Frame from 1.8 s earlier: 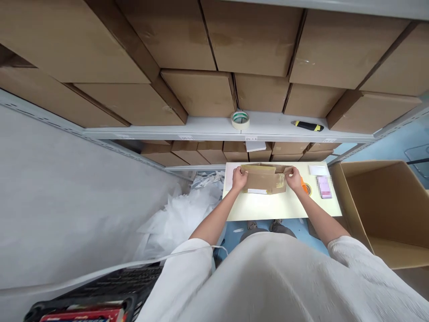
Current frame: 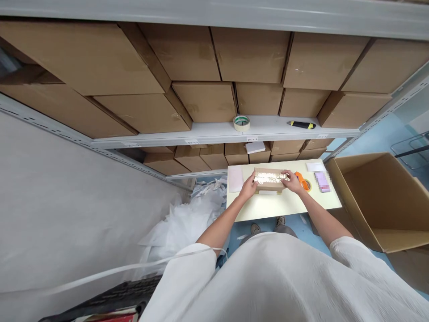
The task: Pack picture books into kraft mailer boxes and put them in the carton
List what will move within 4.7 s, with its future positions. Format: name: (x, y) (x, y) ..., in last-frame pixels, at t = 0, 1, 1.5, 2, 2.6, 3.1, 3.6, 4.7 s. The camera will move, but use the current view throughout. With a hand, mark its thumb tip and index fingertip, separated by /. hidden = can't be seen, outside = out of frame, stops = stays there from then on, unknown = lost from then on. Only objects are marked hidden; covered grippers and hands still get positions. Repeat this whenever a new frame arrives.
orange and blue tape dispenser: (302, 182) (301, 183) (299, 184) (294, 169) (280, 175) (281, 176) (284, 178) (285, 178)
left hand: (258, 182)/(256, 171) (271, 192)/(276, 185) (270, 191)/(275, 184) (269, 191)/(274, 184) (269, 190)/(273, 185) (269, 190)/(274, 185) (264, 186)/(268, 181) (278, 175)/(273, 173)
right hand: (283, 180)/(282, 175) (291, 182)/(291, 179) (298, 185)/(298, 186) (301, 171)/(298, 170) (288, 174)/(287, 171) (289, 183)/(291, 174) (288, 184)/(292, 176) (290, 185)/(294, 177)

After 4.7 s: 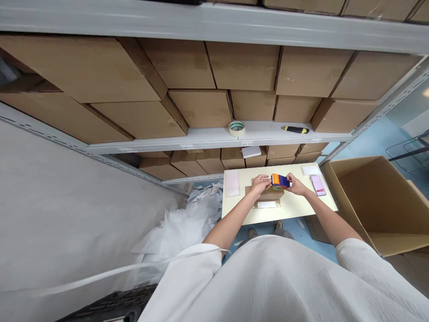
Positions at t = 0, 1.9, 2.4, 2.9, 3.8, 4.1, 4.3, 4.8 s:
orange and blue tape dispenser: (281, 182) (276, 180) (275, 180) (271, 181) (270, 181) (271, 181) (279, 180) (295, 181)
right hand: (285, 189)/(289, 180) (284, 187)/(282, 180) (286, 185)/(281, 180) (281, 186)/(278, 180) (279, 186)/(277, 179) (283, 187)/(279, 181) (291, 186)/(287, 181) (307, 187)/(303, 182)

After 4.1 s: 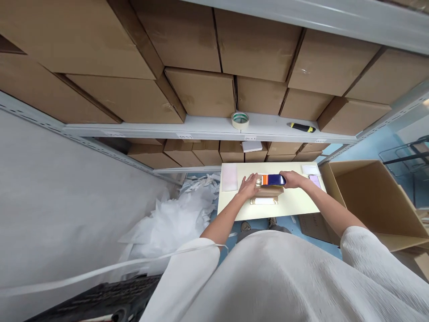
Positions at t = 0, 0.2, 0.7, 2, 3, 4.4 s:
small kraft mailer box: (266, 189) (267, 187) (267, 186) (267, 185) (267, 186) (266, 173)
orange and blue tape dispenser: (273, 180) (281, 180) (295, 182) (286, 185) (296, 181) (299, 183)
left hand: (259, 190)/(259, 174) (258, 190)/(258, 174) (257, 190)/(257, 174) (258, 190)/(255, 174) (258, 191)/(256, 174) (254, 174)/(255, 172)
right hand: (283, 186)/(280, 180) (291, 185)/(288, 180) (307, 187)/(304, 183) (292, 188)/(289, 183) (297, 186)/(297, 184) (281, 175)/(281, 172)

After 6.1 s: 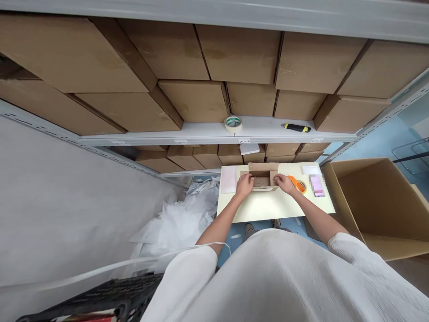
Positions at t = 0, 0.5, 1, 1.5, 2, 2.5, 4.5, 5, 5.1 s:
pale pink wrapped picture book: (229, 180) (229, 180) (229, 180) (229, 180) (229, 180) (230, 179) (262, 182) stops
left hand: (252, 179)/(253, 176) (254, 193)/(254, 187) (253, 194)/(253, 182) (232, 180)/(231, 174) (227, 182)/(222, 180) (228, 183)/(224, 181) (243, 180)/(242, 179) (243, 193)/(250, 181) (244, 196)/(250, 181)
right hand: (276, 178)/(272, 178) (271, 185)/(268, 182) (271, 190)/(269, 171) (270, 189)/(269, 172) (270, 189)/(270, 170) (271, 189)/(270, 170) (284, 179)/(283, 177) (277, 180)/(276, 170) (278, 181)/(276, 170)

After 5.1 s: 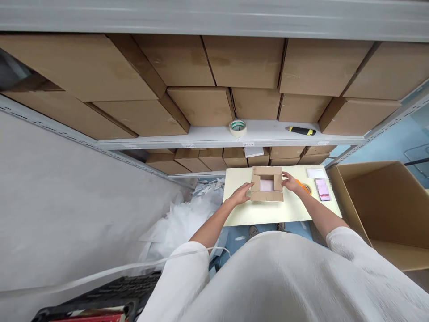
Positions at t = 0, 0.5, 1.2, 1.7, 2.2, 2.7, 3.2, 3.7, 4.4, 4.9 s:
orange and blue tape dispenser: (304, 188) (304, 188) (300, 188) (299, 185) (280, 177) (273, 177) (274, 178) (274, 179) (272, 180) (278, 178)
left hand: (248, 198)/(254, 184) (253, 187)/(253, 177) (259, 193)/(262, 183) (258, 192)/(261, 184) (258, 192)/(261, 184) (258, 192)/(261, 183) (257, 186)/(259, 180) (265, 175)/(260, 176) (259, 180)/(255, 173) (243, 178)/(236, 174)
right hand: (283, 184)/(281, 173) (282, 179)/(278, 179) (298, 194)/(299, 191) (303, 190)/(302, 187) (284, 177)/(284, 178) (278, 188)/(278, 180) (280, 186)/(279, 178) (279, 186)/(280, 178) (279, 188)/(279, 180) (285, 186)/(285, 178)

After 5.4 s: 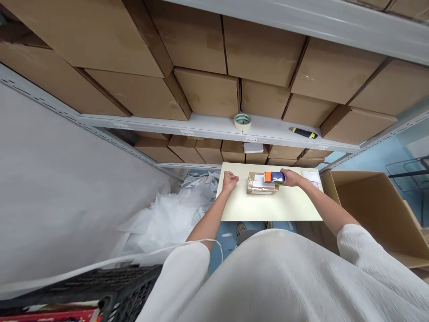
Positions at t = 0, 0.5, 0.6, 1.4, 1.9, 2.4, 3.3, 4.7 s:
orange and blue tape dispenser: (274, 177) (272, 177) (272, 177) (271, 178) (278, 180) (303, 183) (284, 184) (276, 134)
left hand: (237, 179)/(231, 174) (247, 180)/(243, 180) (249, 180)/(245, 179) (256, 189)/(257, 172) stops
right hand: (279, 185)/(280, 177) (278, 184)/(279, 176) (278, 183)/(279, 176) (278, 184)/(278, 177) (288, 185)/(284, 178) (313, 189)/(308, 183) (290, 188)/(287, 182) (282, 140)/(281, 134)

